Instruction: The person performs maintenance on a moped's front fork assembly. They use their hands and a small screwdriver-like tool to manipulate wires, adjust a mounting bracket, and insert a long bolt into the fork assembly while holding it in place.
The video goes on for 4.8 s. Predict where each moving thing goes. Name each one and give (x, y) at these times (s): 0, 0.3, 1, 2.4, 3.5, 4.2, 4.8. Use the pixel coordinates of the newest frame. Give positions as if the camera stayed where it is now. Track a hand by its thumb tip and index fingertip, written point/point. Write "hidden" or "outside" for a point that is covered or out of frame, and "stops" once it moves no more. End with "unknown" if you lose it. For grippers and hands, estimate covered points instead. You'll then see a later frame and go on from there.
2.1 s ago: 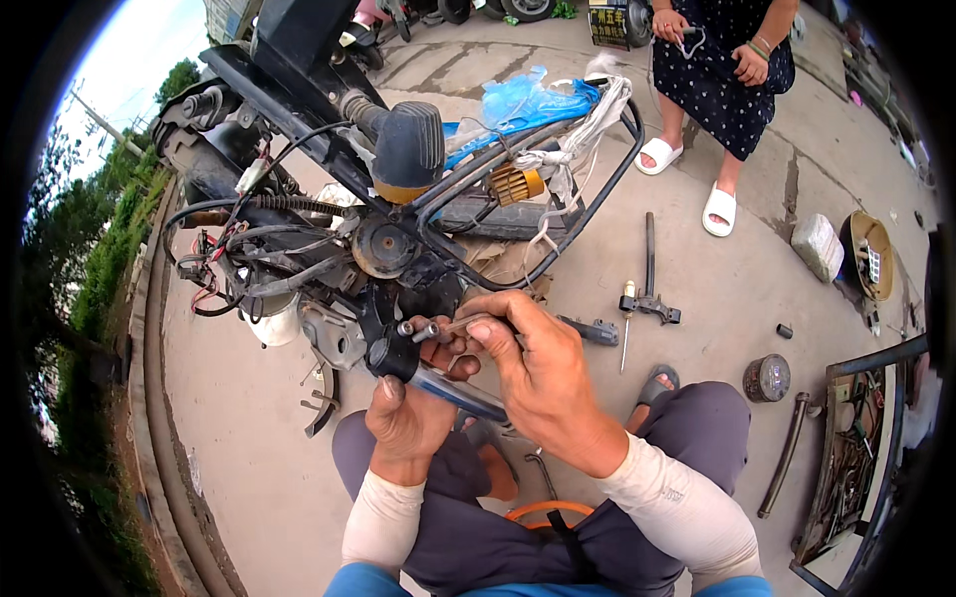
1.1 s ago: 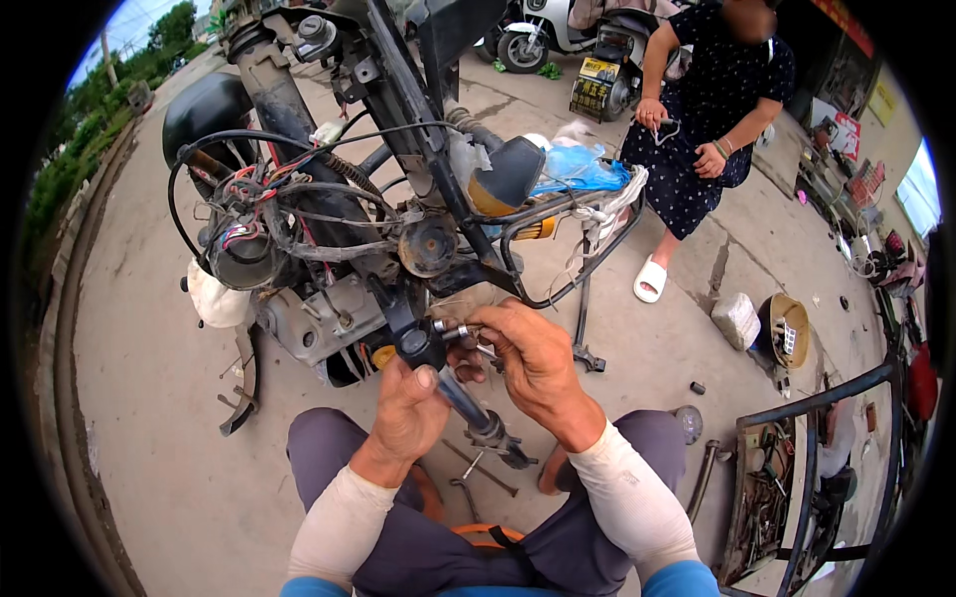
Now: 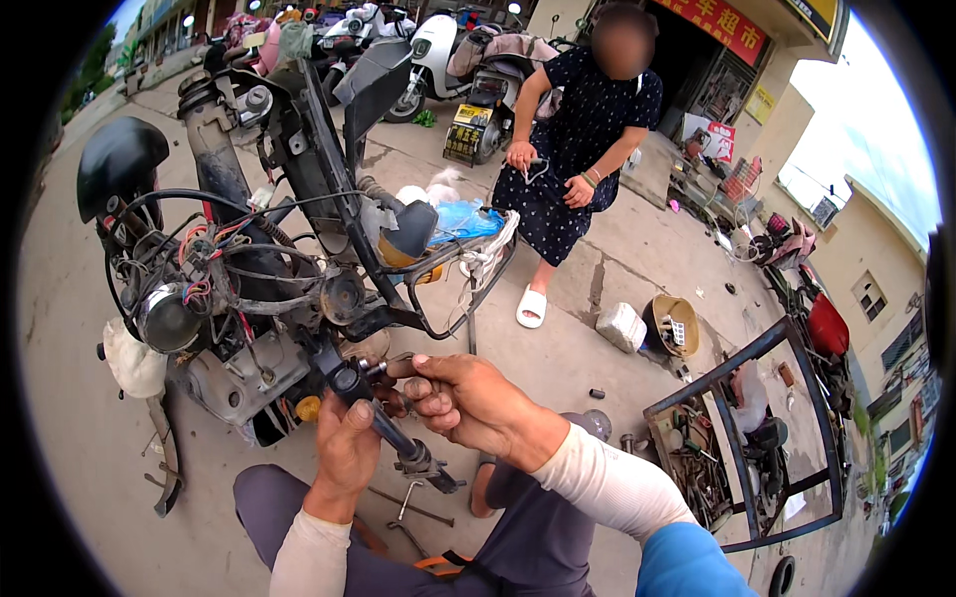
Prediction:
left hand: (364, 407)/(374, 363) (362, 412)/(376, 369) (362, 418)/(374, 370) (365, 416)/(380, 370) (367, 411)/(376, 367) (416, 423)/(414, 403) (430, 427)/(429, 410)
right hand: (418, 359)/(396, 371) (419, 358)/(396, 374) (409, 370)/(404, 361) (408, 362)/(398, 351) (412, 353)/(399, 375) (414, 359)/(401, 364) (420, 364)/(408, 357)

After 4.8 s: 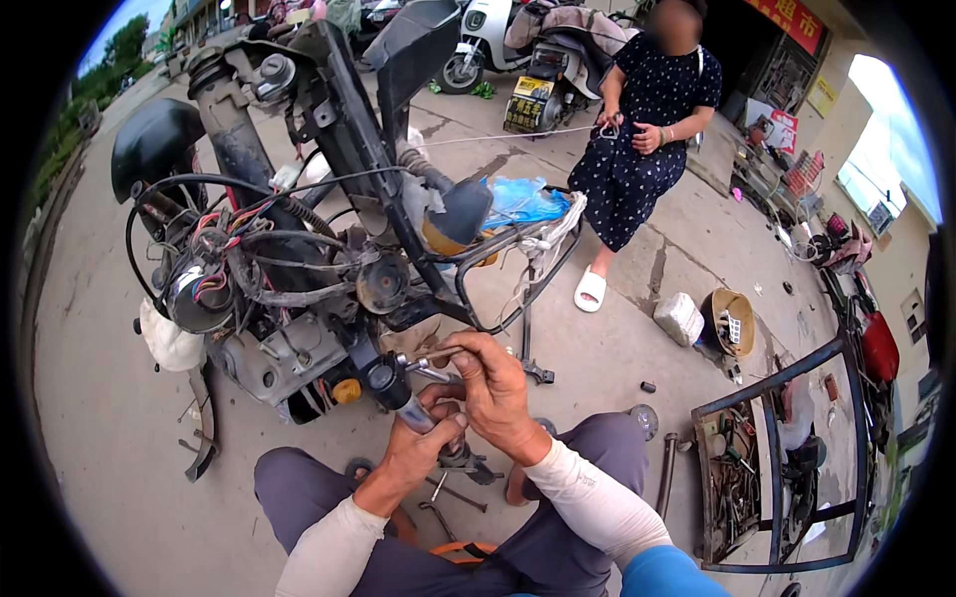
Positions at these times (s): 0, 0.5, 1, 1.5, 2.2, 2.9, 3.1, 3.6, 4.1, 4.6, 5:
L-shaped hex key: (445, 352) (446, 355) (444, 347) (445, 349) (441, 353) (469, 334) (464, 346) (446, 350) stops
right hand: (455, 354)/(443, 346) (452, 351)/(440, 346) (455, 343)/(442, 335) (451, 347)/(440, 337) (453, 355)/(431, 356) (486, 335)/(468, 345) (476, 348)/(457, 351) (452, 352)/(439, 347) (452, 348)/(442, 340) (447, 355)/(437, 343) (448, 353)/(439, 356)

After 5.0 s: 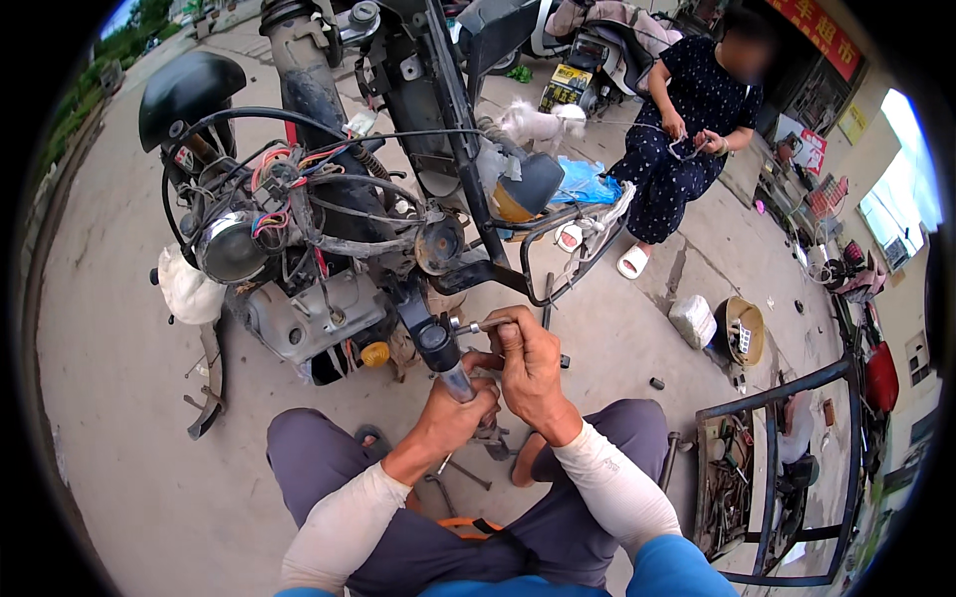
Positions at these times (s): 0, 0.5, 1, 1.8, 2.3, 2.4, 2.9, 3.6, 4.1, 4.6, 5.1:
L-shaped hex key: (497, 321) (516, 328) (508, 335) (468, 341) (472, 332) (462, 325) (451, 336) (489, 343) (512, 334) (508, 329) (504, 325)
chrome and black fork leg: (471, 403) (483, 404) (466, 406) (436, 412) (453, 406) (451, 406) (434, 406) (446, 406) (461, 404) stops
silver socket-head bolt: (466, 328) (473, 331) (465, 329) (429, 345) (436, 334) (431, 335) (425, 339) (450, 334) (463, 330) stops
left hand: (493, 392)/(502, 369) (503, 391)/(512, 369) (498, 393)/(494, 366) (470, 404)/(471, 384) (482, 395)/(484, 375) (481, 396)/(481, 375) (469, 400)/(466, 373) (480, 397)/(476, 361) (488, 397)/(490, 360) (495, 393)/(490, 365) (496, 394)/(498, 373)
right hand: (502, 322)/(489, 325) (528, 329)/(501, 334) (520, 334)/(496, 346) (478, 377)/(477, 337) (495, 368)/(494, 337) (492, 340)/(484, 317) (475, 351)/(472, 320) (492, 357)/(475, 363) (510, 350)/(490, 363) (505, 355)/(492, 369) (514, 357)/(507, 341)

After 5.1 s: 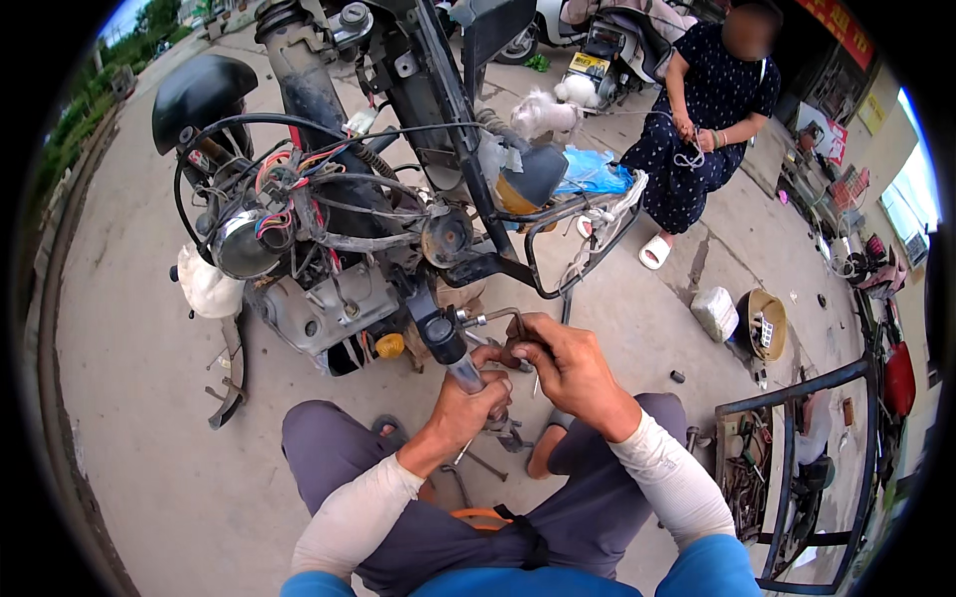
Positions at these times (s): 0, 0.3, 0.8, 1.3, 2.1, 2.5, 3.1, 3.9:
L-shaped hex key: (515, 315) (496, 301) (486, 299) (518, 319) (512, 306) (508, 277) (509, 308) (478, 324)
silver socket-head bolt: (474, 321) (467, 313) (456, 314) (468, 320) (463, 311) (478, 294) (476, 320) (460, 327)
right hand: (525, 348)/(519, 331) (510, 301)/(502, 287) (498, 310)/(496, 292) (521, 346)/(498, 328) (518, 346)/(515, 327) (495, 271)/(490, 261) (506, 308)/(497, 289) (472, 325)/(474, 313)

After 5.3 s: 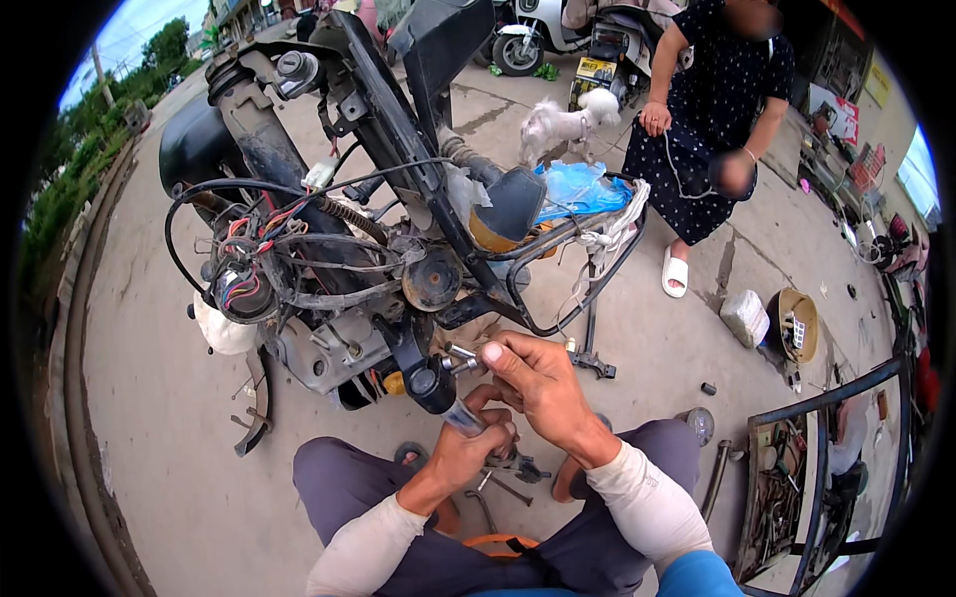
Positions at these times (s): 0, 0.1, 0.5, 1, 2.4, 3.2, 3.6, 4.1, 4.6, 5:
L-shaped hex key: (487, 358) (487, 363) (496, 361) (537, 380) (475, 372) (481, 369) (485, 367) (490, 367) hidden hidden
silver socket-head bolt: (463, 366) (463, 368) (475, 365) (515, 378) (453, 373) (459, 372) (466, 372) (473, 371) (458, 369) (457, 369)
left hand: (509, 429)/(513, 403) (509, 431)/(513, 403) (508, 428)/(508, 395) (468, 448)/(444, 435) (479, 442)/(452, 410) (506, 421)/(501, 400) (513, 424)/(510, 412) (522, 425)/(524, 408) (508, 426)/(504, 414) (506, 427)/(503, 411)
right hand: (487, 350)/(476, 371) (488, 356)/(479, 374) (504, 348)/(482, 353) (541, 363)/(518, 379) (473, 380)/(473, 361) (459, 378)/(469, 365) (475, 379)/(475, 364) (478, 377)/(475, 360) (461, 374)/(463, 361) (463, 381)/(459, 357)

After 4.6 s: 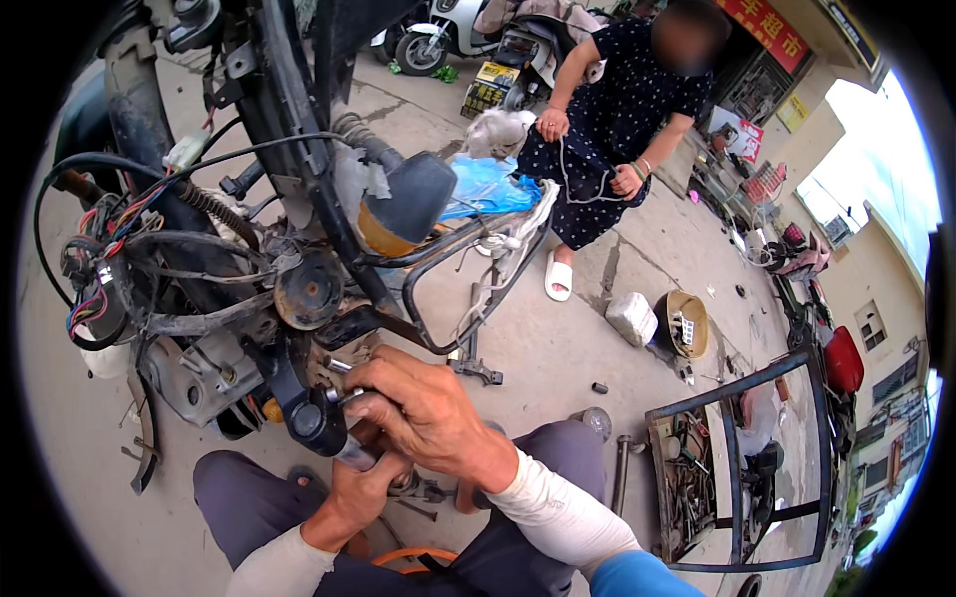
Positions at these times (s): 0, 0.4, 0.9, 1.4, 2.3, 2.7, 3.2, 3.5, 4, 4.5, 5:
right hand: (355, 402)/(356, 387) (359, 409)/(352, 382) (350, 409)/(363, 396) (345, 418)/(352, 391) (343, 410)/(361, 400) (350, 418)/(353, 397) (349, 408)/(372, 405) (348, 414)/(351, 392) (345, 413)/(366, 398) (354, 415)/(353, 388) (355, 404)/(372, 394)

